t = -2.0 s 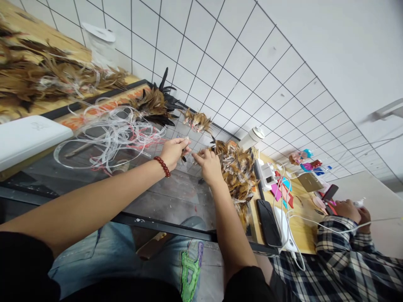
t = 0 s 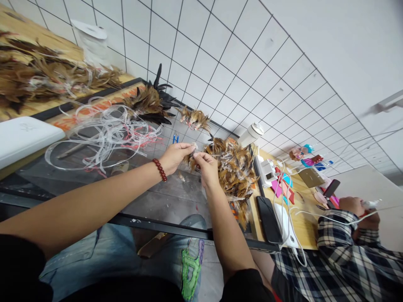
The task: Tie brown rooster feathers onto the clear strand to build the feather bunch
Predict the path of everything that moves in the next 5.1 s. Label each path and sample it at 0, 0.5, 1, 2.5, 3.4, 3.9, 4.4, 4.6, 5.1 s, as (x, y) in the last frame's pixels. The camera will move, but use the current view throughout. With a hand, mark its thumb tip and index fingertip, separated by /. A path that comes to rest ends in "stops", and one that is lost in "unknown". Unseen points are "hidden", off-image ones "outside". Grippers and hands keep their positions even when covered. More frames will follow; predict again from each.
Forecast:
left hand: (200, 147)/(196, 149) (197, 144)/(194, 148) (204, 158)/(198, 162) (202, 152)/(198, 156) (197, 151)/(197, 152) (195, 148)/(195, 150) (199, 146)/(195, 149) (199, 145)/(196, 149) (196, 145)/(195, 148)
right hand: (194, 154)/(194, 157) (194, 154)/(196, 155) (202, 152)/(200, 154) (194, 153)/(195, 159) (208, 151)/(207, 151) (187, 161)/(183, 160) (191, 161)/(193, 163) (191, 162)/(191, 160) (201, 153)/(200, 150)

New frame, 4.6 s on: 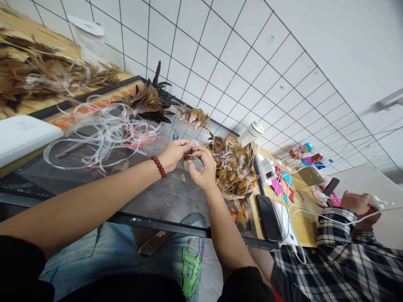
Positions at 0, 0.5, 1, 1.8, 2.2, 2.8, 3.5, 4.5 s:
brown feather bunch with white tip: (188, 152) (191, 148) (193, 153) (193, 159) (180, 142) (186, 150) (189, 154) (176, 143)
small dark feather: hidden hidden hidden hidden (185, 157) (193, 149) (195, 152) hidden
left hand: (198, 143)/(196, 147) (196, 144)/(195, 146) (199, 153)/(198, 155) (202, 156)/(198, 160) (186, 133)/(186, 137) (191, 143)/(192, 145) (198, 147)/(195, 152) (183, 134)/(183, 138)
right hand: (191, 160)/(191, 159) (200, 151)/(200, 149) (202, 150)/(202, 149) (207, 150)/(203, 149) (196, 160)/(194, 154) (199, 152)/(198, 154) (201, 152)/(199, 155) (196, 152)/(195, 153)

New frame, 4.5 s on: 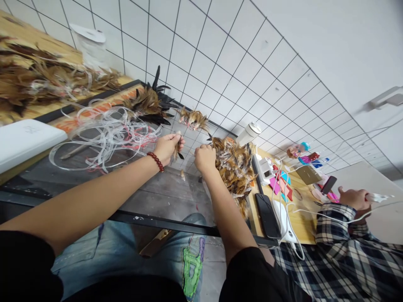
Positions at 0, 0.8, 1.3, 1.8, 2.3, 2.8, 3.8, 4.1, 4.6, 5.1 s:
brown feather bunch with white tip: (177, 144) (187, 150) (187, 151) (189, 154) (185, 148) (182, 147) (184, 155) (181, 150) (186, 153) (188, 154)
left hand: (183, 135)/(183, 139) (193, 143)/(191, 147) (194, 144)/(192, 147) (199, 149)/(194, 155) (191, 142)/(191, 145) (186, 142)/(187, 143) (189, 149)/(190, 149) (188, 145)/(188, 144) (193, 147)/(190, 150) (193, 151)/(192, 154)

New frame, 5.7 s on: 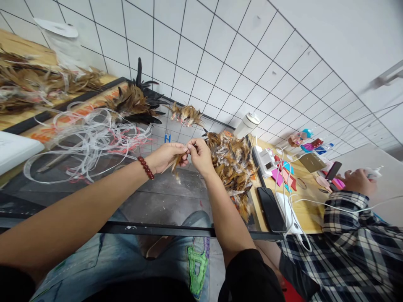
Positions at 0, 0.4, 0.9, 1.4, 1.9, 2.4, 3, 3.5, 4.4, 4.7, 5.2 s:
brown feather bunch with white tip: (181, 155) (170, 149) (175, 148) (181, 148) (181, 151) (184, 157) (175, 151) (174, 150) (171, 147) (172, 147) (179, 149)
black and brown feather tuft: hidden hidden hidden hidden hidden hidden (203, 148) (199, 147) (187, 146) stops
left hand: (191, 150)/(187, 154) (176, 142)/(177, 142) (181, 141)/(180, 142) (188, 142)/(186, 146) (190, 145)/(186, 150) (195, 149)/(190, 154) (181, 144)/(182, 147) (179, 142)/(181, 145) (175, 139)/(176, 141) (176, 139)/(177, 142) (184, 142)/(183, 146)
right hand: (189, 146)/(187, 148) (182, 169)/(175, 169) (181, 150)/(183, 151) (182, 142)/(185, 145) (187, 143)/(188, 137) (188, 140)/(190, 145) (209, 152)/(208, 153) (203, 150)/(202, 152) (190, 150)/(183, 145) (195, 140)/(192, 140) (190, 142)/(194, 143)

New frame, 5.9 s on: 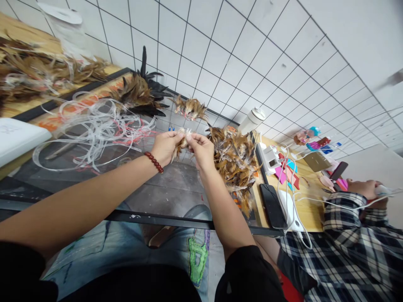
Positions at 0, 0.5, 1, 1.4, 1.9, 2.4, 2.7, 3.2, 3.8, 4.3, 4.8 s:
brown feather bunch with white tip: (180, 143) (181, 143) (185, 146) (180, 143) (184, 149) (181, 143) (172, 136) (174, 136) (181, 141) (183, 142) (180, 139)
left hand: (186, 135)/(185, 138) (190, 136)/(187, 140) (192, 138)/(189, 139) (188, 134)/(186, 139) (197, 144)/(191, 148) (191, 135)/(188, 141) (176, 126)/(177, 130) (180, 127)/(178, 131) (189, 131)/(188, 137) (194, 135)/(189, 143) (186, 132)/(186, 137)
right hand: (187, 135)/(190, 136) (188, 135)/(189, 137) (189, 139)/(187, 142) (183, 146)/(179, 144) (192, 137)/(189, 138) (199, 134)/(197, 134) (198, 145)/(192, 142) (201, 140)/(198, 139) (185, 138)/(188, 143) (196, 135)/(194, 137) (182, 151)/(183, 146)

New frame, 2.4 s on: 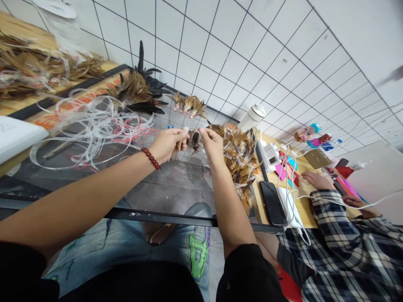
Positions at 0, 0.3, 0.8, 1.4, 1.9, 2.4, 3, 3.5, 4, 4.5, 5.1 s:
brown feather bunch with white tip: (181, 140) (171, 134) (173, 134) (180, 139) (183, 140) (180, 137) (184, 140) (184, 141) (185, 145) (172, 133) (169, 130)
left hand: (191, 133)/(187, 138) (175, 124)/(176, 127) (179, 124)/(177, 128) (189, 128)/(188, 134) (193, 133)/(188, 141) (186, 130)/(185, 134) (194, 133)/(190, 138) (195, 137)/(188, 144) (196, 138)/(190, 144) (177, 124)/(176, 128) (173, 122)/(173, 126)
right hand: (199, 131)/(197, 132) (198, 143)/(192, 139) (201, 137)/(198, 137) (185, 136)/(188, 140) (195, 133)/(193, 135) (181, 148)/(183, 143) (186, 137)/(191, 143) (191, 136)/(191, 130) (194, 133)/(194, 136) (195, 143)/(195, 145) (198, 137)/(196, 138)

